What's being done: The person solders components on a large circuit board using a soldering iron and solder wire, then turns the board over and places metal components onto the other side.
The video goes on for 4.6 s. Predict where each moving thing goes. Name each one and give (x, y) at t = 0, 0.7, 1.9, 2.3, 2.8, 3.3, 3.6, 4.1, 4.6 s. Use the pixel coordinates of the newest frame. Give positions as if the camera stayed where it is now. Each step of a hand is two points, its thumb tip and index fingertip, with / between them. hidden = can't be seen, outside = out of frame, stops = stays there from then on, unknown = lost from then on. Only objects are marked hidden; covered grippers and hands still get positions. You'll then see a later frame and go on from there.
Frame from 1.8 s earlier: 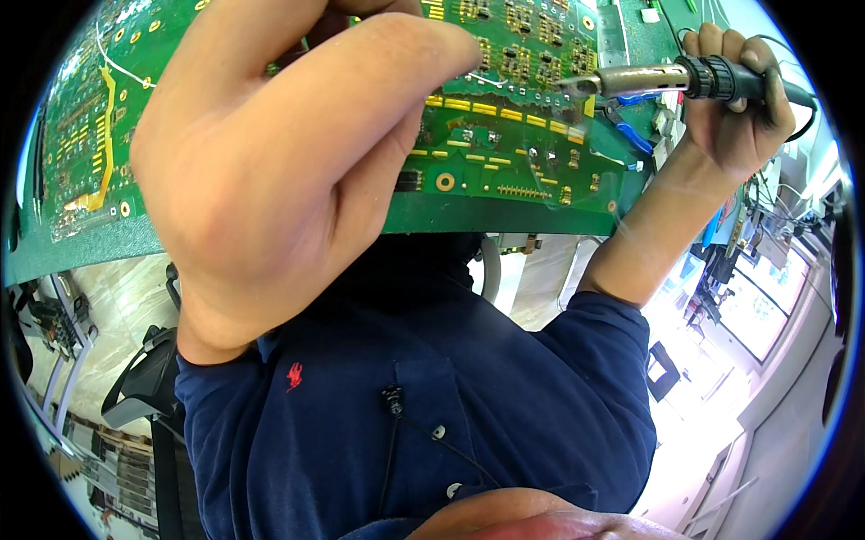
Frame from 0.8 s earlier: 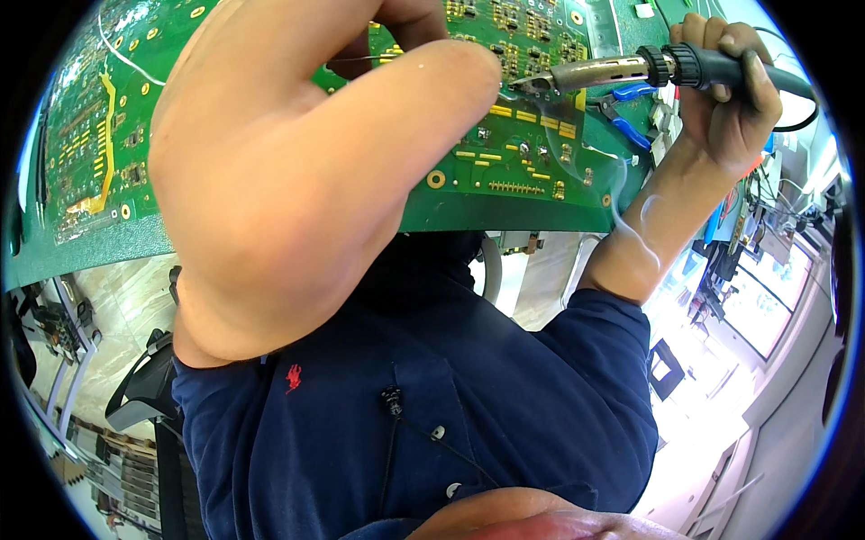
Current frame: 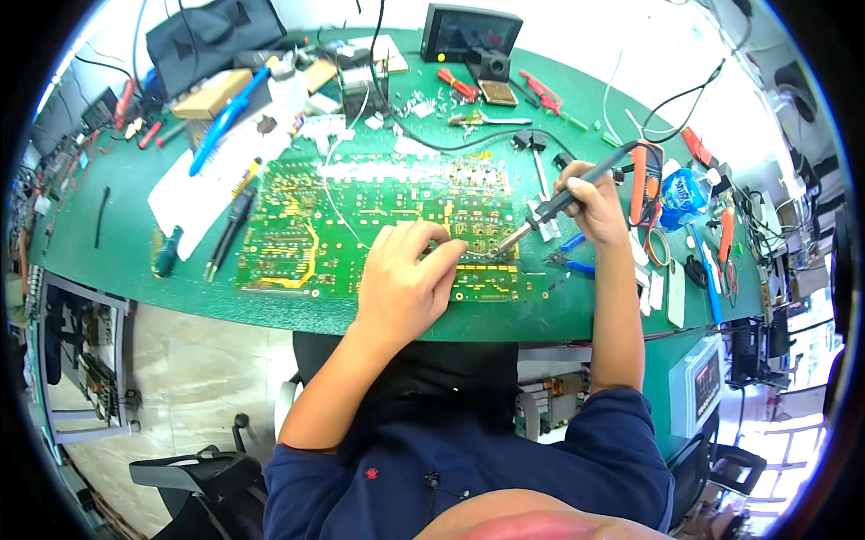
soldering iron: (551, 208) (529, 185) (529, 174) (509, 185) (495, 199) (494, 206) stops
solder wire: (341, 220) (326, 223) (329, 229) (338, 232) (339, 238) (349, 236) (354, 228) (352, 224) (351, 221)
left hand: (450, 258)/(459, 249) (420, 238)/(424, 234) (420, 230)/(423, 224) (429, 233)/(433, 226) (430, 240)/(436, 234) (443, 244)/(450, 235) stops
right hand: (567, 180)/(560, 187) (540, 165)/(535, 170) (543, 154)/(533, 159) (555, 145)/(545, 159) (550, 132)/(542, 141) stops

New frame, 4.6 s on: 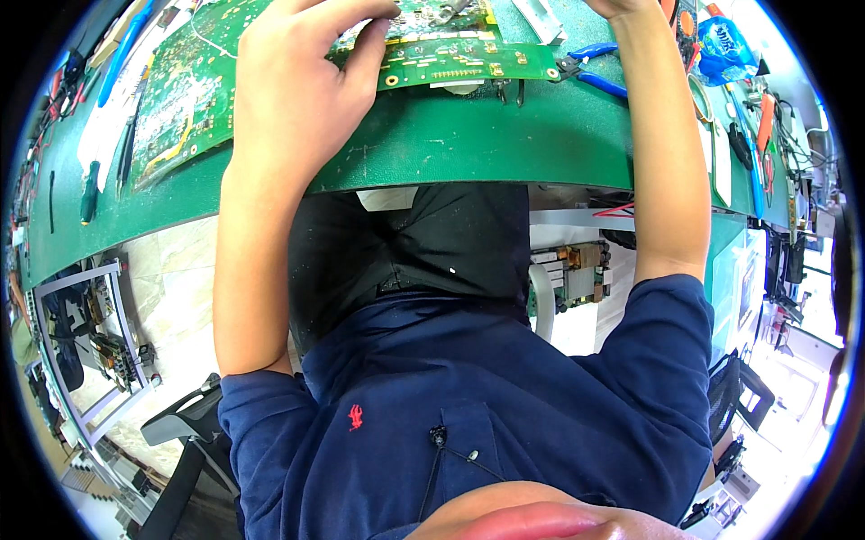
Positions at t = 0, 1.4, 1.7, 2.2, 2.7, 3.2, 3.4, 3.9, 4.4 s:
soldering iron: (461, 5) (459, 4) (457, 7) (457, 7) (455, 7) (462, 9) (468, 11) (496, 19) (494, 20)
solder wire: (205, 39) hidden (203, 50) (206, 42) (205, 42) (197, 50) (341, 35) (362, 57) (359, 58)

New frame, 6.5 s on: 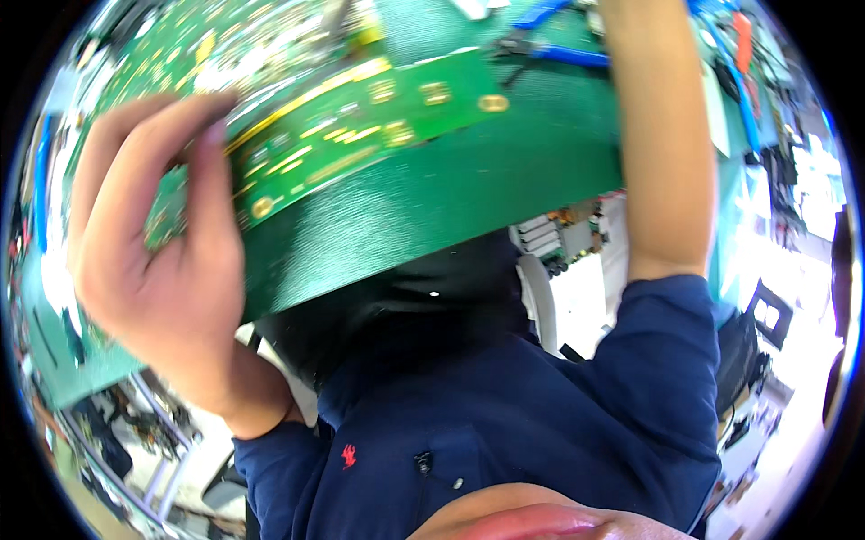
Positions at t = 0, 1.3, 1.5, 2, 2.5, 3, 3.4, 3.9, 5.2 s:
soldering iron: (338, 16) (336, 26) (341, 24) hidden hidden hidden (365, 13) (363, 10) outside
solder wire: (264, 94) (254, 95) (255, 84) (259, 82) (255, 82) (59, 215) (56, 223) (63, 227) (71, 231)
left hand: (206, 121)/(210, 95) (208, 116)/(214, 96) (210, 113)/(220, 89) (212, 106)/(222, 82) (213, 105)/(224, 82) (210, 107)/(220, 84) (215, 107)/(227, 78) (224, 104)/(237, 77) (226, 106)/(238, 74)

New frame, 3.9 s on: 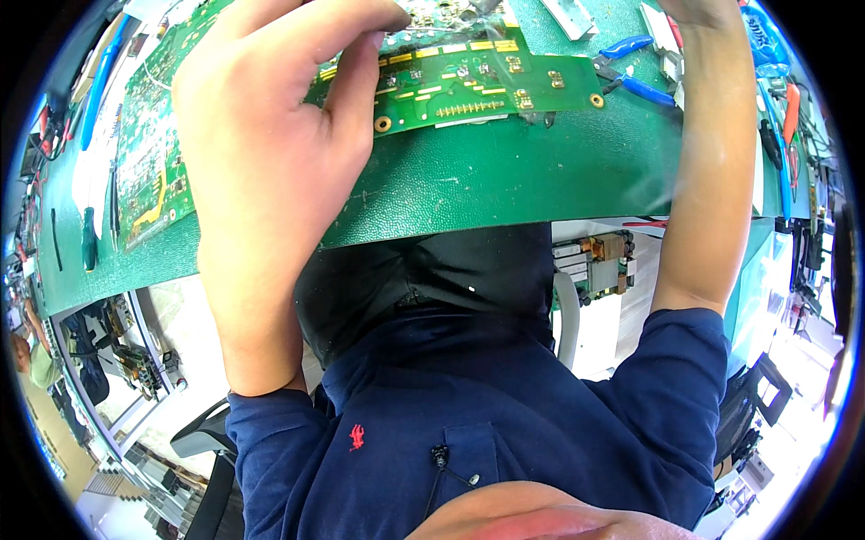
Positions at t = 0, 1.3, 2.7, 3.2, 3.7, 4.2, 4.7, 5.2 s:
soldering iron: (487, 7) outside outside outside outside outside stops
solder wire: (154, 78) (157, 91) (145, 100) (160, 84) stops
left hand: (370, 33)/(395, 14) (376, 34)/(402, 11) (352, 34)/(383, 9) (350, 30)/(388, 3) (346, 30)/(379, 6) (346, 35)/(371, 13) (350, 36)/(378, 15) (354, 35)/(381, 12)

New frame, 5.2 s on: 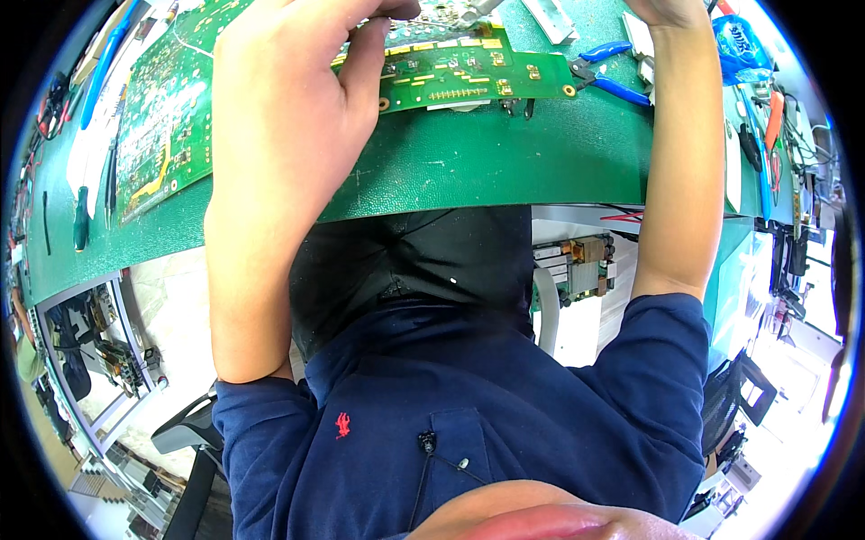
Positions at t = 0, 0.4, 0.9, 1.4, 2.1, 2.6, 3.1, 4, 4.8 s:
soldering iron: (485, 7) (483, 8) (485, 1) (483, 8) (481, 9) (485, 8) (487, 7) outside outside
solder wire: (188, 46) (184, 42) (182, 38) (196, 31) (199, 30) (204, 25) (190, 35) (172, 93) (145, 129)
left hand: (365, 26)/(391, 8) (376, 16)/outside (384, 9)/outside (395, 9)/outside (389, 10)/outside (398, 11)/outside (385, 14)/outside (190, 128)/(181, 107) (180, 178)/(169, 155)

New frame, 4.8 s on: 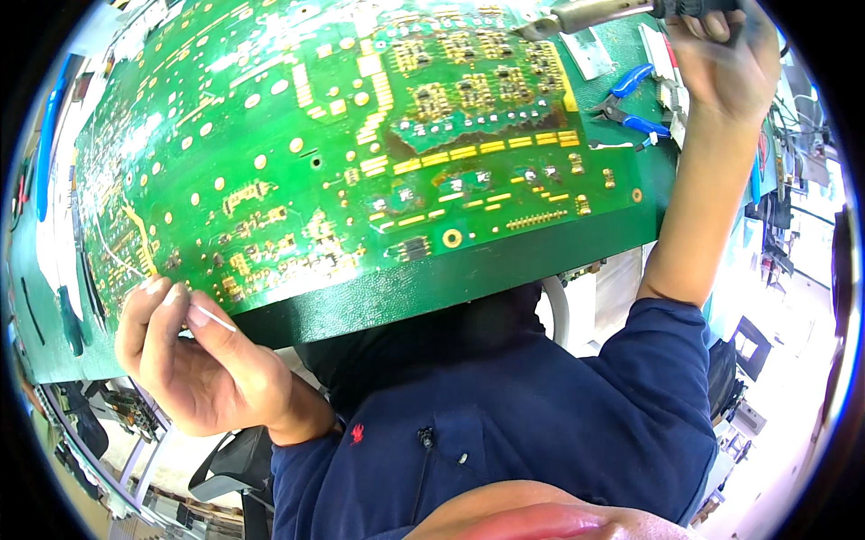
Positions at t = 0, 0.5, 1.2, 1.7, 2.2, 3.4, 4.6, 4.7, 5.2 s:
soldering iron: (660, 5) (678, 9) (702, 16) outside outside hidden hidden hidden hidden
solder wire: (119, 259) (119, 260) (111, 250) (124, 242) (100, 240) (110, 246) (96, 258) (90, 246) (96, 258)
left hand: (184, 302)/(163, 287) (184, 292)/(164, 283) (199, 295)/(177, 281) (214, 302)/(195, 287) (232, 259)/(215, 258) (247, 256)/(221, 262) (197, 230)/(183, 220) stops

